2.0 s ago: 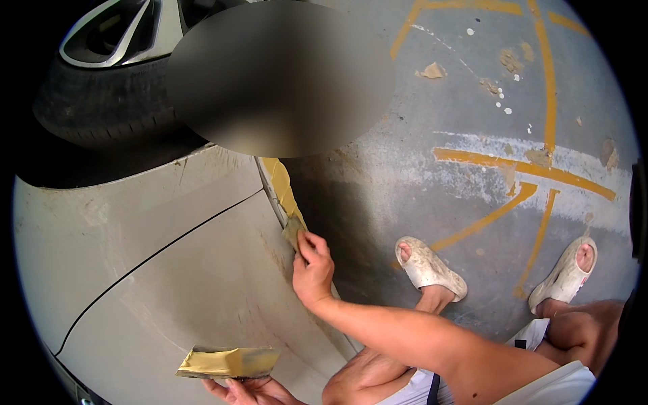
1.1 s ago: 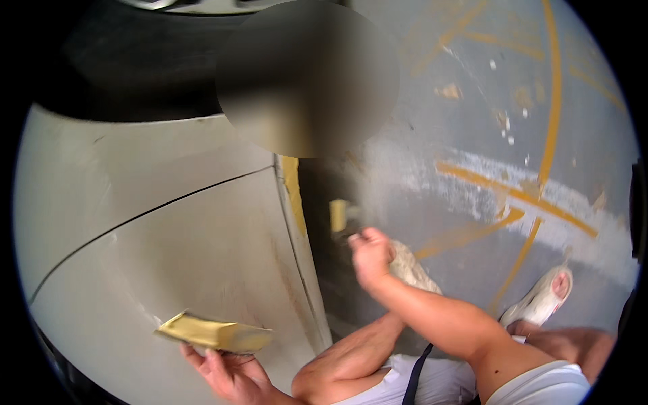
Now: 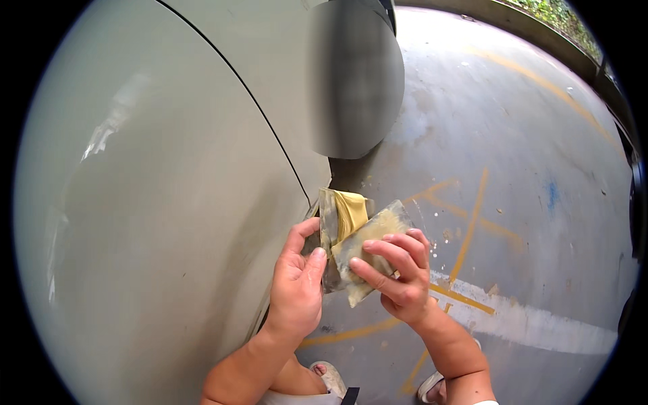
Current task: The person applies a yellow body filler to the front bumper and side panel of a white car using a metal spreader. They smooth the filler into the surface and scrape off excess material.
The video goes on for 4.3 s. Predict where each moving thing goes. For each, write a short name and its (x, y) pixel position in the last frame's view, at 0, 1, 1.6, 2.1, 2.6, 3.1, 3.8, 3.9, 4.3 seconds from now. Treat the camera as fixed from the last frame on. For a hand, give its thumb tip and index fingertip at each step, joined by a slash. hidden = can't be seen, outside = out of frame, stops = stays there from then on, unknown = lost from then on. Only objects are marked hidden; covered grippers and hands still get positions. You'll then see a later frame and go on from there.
metal filler spreader: (372, 250) (330, 213) (318, 196) (318, 194) (303, 222) (282, 255) (263, 298) (276, 309) (330, 285)
metal plate with a mound of yellow filler: (342, 227) hidden hidden hidden hidden hidden (241, 357) (270, 338) (304, 304)
left hand: (324, 252)/(326, 224) (240, 375)/(223, 354) (236, 373)/(225, 356) (239, 372)/(227, 355) (232, 374)/(220, 356) (230, 378)/(215, 355) (252, 360)/(241, 342) (262, 338)/(255, 322) (289, 305)/(288, 293)
right hand: (374, 279)/(355, 264) (330, 225)/(329, 208) (317, 209)/(320, 192) (318, 206)/(320, 188) (303, 235)/(301, 219) (279, 268)/(280, 254) (267, 316)/(260, 305) (287, 315)/(278, 303) (338, 295)/(335, 280)

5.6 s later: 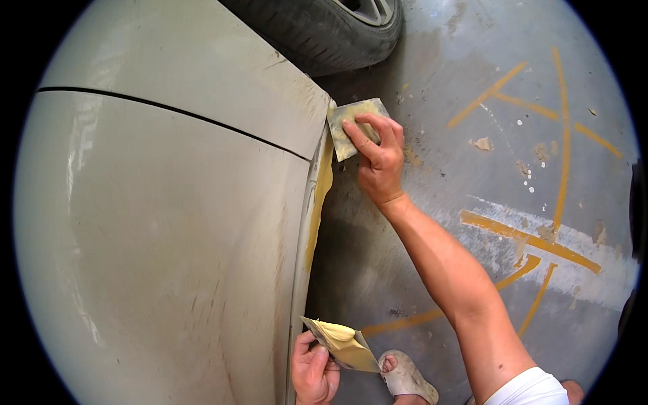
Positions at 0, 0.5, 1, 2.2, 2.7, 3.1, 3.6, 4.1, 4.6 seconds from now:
metal filler spreader: (357, 127) (333, 259) (351, 235) (340, 292) (405, 298) (403, 272) (407, 268) (476, 244) hidden
metal plate with a mound of yellow filler: (341, 344) (340, 345) (311, 346) (322, 360) (340, 347) (284, 393) outside (392, 327) (503, 379)
left hand: (332, 351)/(323, 329) (323, 349)/(313, 328) (298, 345)/(285, 326) (309, 361)/(298, 338) (325, 340)/(323, 323) (266, 371)/(271, 363) (261, 397)/(266, 396) (366, 335)/(358, 307) (461, 371)/(473, 347)
right hand: (365, 145)/(346, 125) (341, 280)/(320, 271) (376, 244)/(358, 231) (356, 309)/(340, 291) (405, 289)/(392, 249) (412, 270)/(415, 247) (414, 269)/(414, 252) (486, 248)/(489, 227) unknown

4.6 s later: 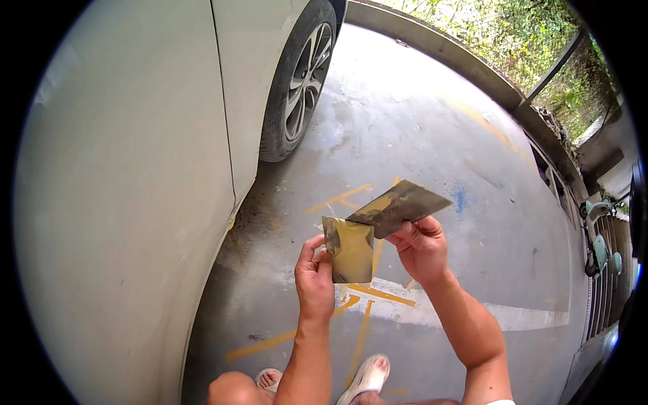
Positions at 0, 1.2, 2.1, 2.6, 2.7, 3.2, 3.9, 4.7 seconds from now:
metal filler spreader: (399, 209) (355, 261) (341, 231) (323, 227) (325, 236) (340, 249) (307, 243) (305, 262)
metal plate with a mound of yellow filler: (349, 250) (312, 229) (314, 254) (308, 261) (300, 265) (297, 266) (271, 256) (242, 295)
left hand: (331, 253)/(330, 238) (311, 248)/(293, 233) (303, 264)/(299, 248) (293, 274)/(288, 259) (288, 275)/(281, 258) (287, 277)/(283, 261) (266, 270)/(254, 256) (241, 308)/(227, 298)
right hand: (407, 227)/(405, 211) (361, 259)/(355, 254) (355, 236)/(346, 228) (337, 225)/(333, 220) (343, 233)/(336, 230) (323, 242)/(316, 231) (331, 253)/(311, 245) (326, 269)/(299, 255)

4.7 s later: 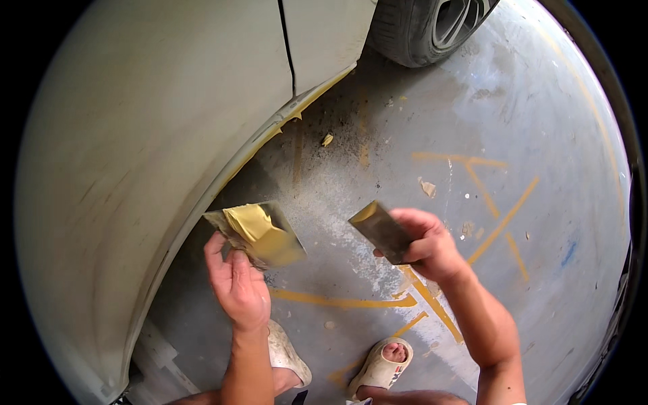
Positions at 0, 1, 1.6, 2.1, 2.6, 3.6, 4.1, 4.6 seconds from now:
metal filler spreader: (383, 232) (303, 126) (300, 125) (309, 119) (313, 114) (310, 116) (301, 119) (295, 126)
metal plate with a mound of yellow filler: (257, 234) (323, 223) (318, 220) (331, 215) (332, 206) (328, 217) (308, 218) (303, 227)
left hand: (244, 254)/(231, 229) (302, 224)/(292, 191) (299, 220)/(290, 189) (309, 220)/(299, 182) (310, 211)/(301, 172) (308, 213)/(302, 179) (290, 213)/(284, 182) (287, 221)/(280, 190)
right hand: (405, 260)/(382, 216) (315, 170)/(298, 139) (312, 166)/(296, 137) (324, 162)/(307, 132) (324, 154)/(309, 123) (318, 161)/(309, 129) (312, 168)/(297, 129) (307, 174)/(288, 136)

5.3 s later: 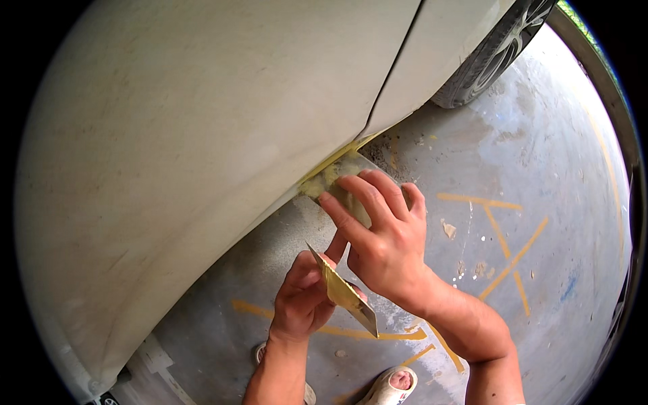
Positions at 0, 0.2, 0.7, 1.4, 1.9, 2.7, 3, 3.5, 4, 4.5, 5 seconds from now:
metal filler spreader: (338, 182) (330, 182) (331, 195) (354, 204) (398, 257) (360, 219) (349, 220) (353, 204) (380, 187) (414, 162) (444, 188)
metal plate with a mound of yellow filler: (344, 292) (337, 289) (332, 293) (327, 286) (344, 286) (322, 324) (322, 324) (322, 323) (320, 324) (319, 323) (338, 304)
left hand: (323, 281)/(324, 260) (319, 283)/(319, 260) (313, 283)/(313, 258) (310, 282)/(311, 259) (316, 287)/(320, 263) (296, 327)/(291, 296) (296, 324)/(292, 296) (298, 319)/(295, 296) (297, 318)/(295, 296) (298, 318)/(294, 295) (314, 302)/(316, 276)
right hand: (350, 230)/(333, 197) (338, 232)/(330, 200) (333, 242)/(324, 210) (377, 241)/(350, 219) (425, 281)/(396, 265) (378, 201)/(377, 189) (367, 199)/(365, 186) (370, 186)/(368, 171) (399, 169)/(397, 157) (431, 148)/(431, 137) (461, 180)/(460, 169)

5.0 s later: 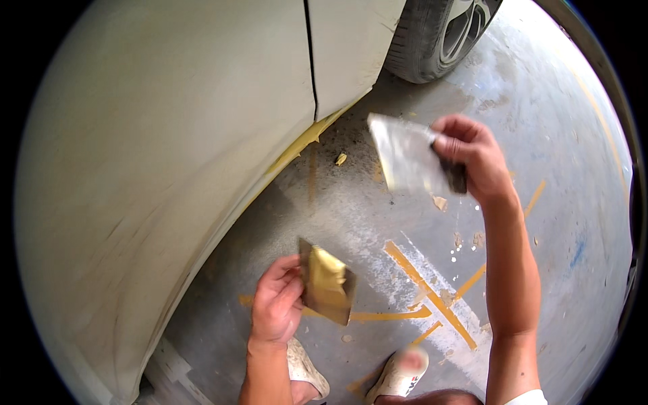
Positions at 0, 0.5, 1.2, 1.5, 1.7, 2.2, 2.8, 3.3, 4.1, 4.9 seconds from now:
metal filler spreader: (416, 156) (359, 209) (319, 196) (329, 183) (344, 169) (391, 131) (364, 242) (305, 202) (408, 112) (317, 169)
metal plate with a mound of yellow filler: (327, 281) (295, 284) (299, 300) (298, 299) (297, 299) (298, 300) (300, 280) (271, 305) (280, 303) (308, 287)
left hand: (303, 282)/(303, 256) (275, 281)/(267, 259) (278, 294)/(274, 275) (280, 294)/(276, 274) (280, 295)/(277, 275) (279, 294)/(279, 273) (293, 278)/(289, 252) (244, 294)/(261, 276) (261, 297)/(273, 275) (292, 280)/(287, 262)
right hand: (432, 145)/(430, 134) (376, 187)/(375, 183) (332, 173)/(334, 165) (344, 159)/(344, 153) (361, 145)/(362, 139) (411, 114)/(412, 111) (370, 220)/(361, 216) (332, 190)/(333, 180) (424, 116)/(426, 112) (352, 156)/(353, 150)

